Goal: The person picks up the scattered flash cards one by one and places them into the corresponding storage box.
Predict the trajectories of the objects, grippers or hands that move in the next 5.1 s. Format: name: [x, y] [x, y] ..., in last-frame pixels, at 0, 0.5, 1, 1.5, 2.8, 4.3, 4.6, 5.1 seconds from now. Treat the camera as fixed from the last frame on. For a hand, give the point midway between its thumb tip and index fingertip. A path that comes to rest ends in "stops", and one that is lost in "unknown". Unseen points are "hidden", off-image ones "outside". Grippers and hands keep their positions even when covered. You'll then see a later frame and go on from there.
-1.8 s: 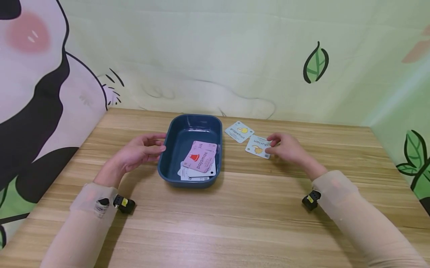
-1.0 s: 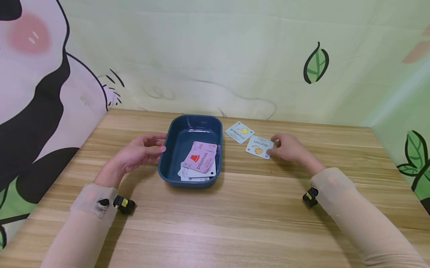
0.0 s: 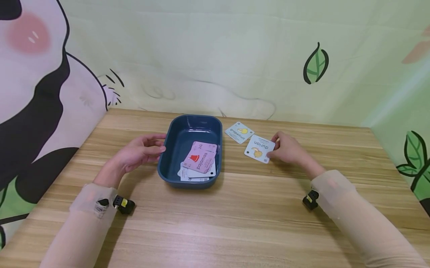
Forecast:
light blue durian flash card: [259, 149] [259, 149] [258, 149] [258, 145] [230, 147] [201, 160] stops
right hand: [263, 147] [263, 144] [264, 142] [264, 139] [240, 141] [230, 144] [240, 140] [243, 142]

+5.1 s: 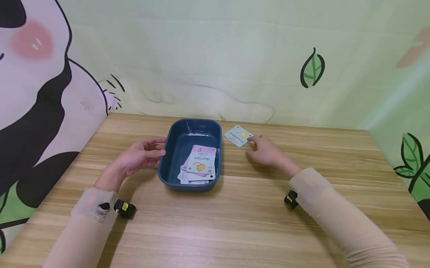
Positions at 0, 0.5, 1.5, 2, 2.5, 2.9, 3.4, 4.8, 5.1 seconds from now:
light blue grapefruit flash card: [239, 136] [239, 135] [240, 147] [242, 158] [244, 163] [243, 163] [244, 164] [244, 162] [246, 158]
right hand: [242, 144] [240, 146] [242, 157] [248, 164] [250, 156] [246, 156] [247, 158] [249, 154] [250, 149]

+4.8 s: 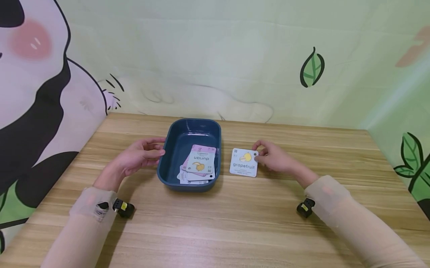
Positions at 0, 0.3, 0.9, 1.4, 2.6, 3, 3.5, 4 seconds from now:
light blue grapefruit flash card: [244, 162] [245, 158] [245, 145] [235, 143] [212, 153] [200, 160] stops
right hand: [249, 153] [250, 149] [252, 138] [243, 136] [219, 143] [218, 148] [222, 153] [237, 158]

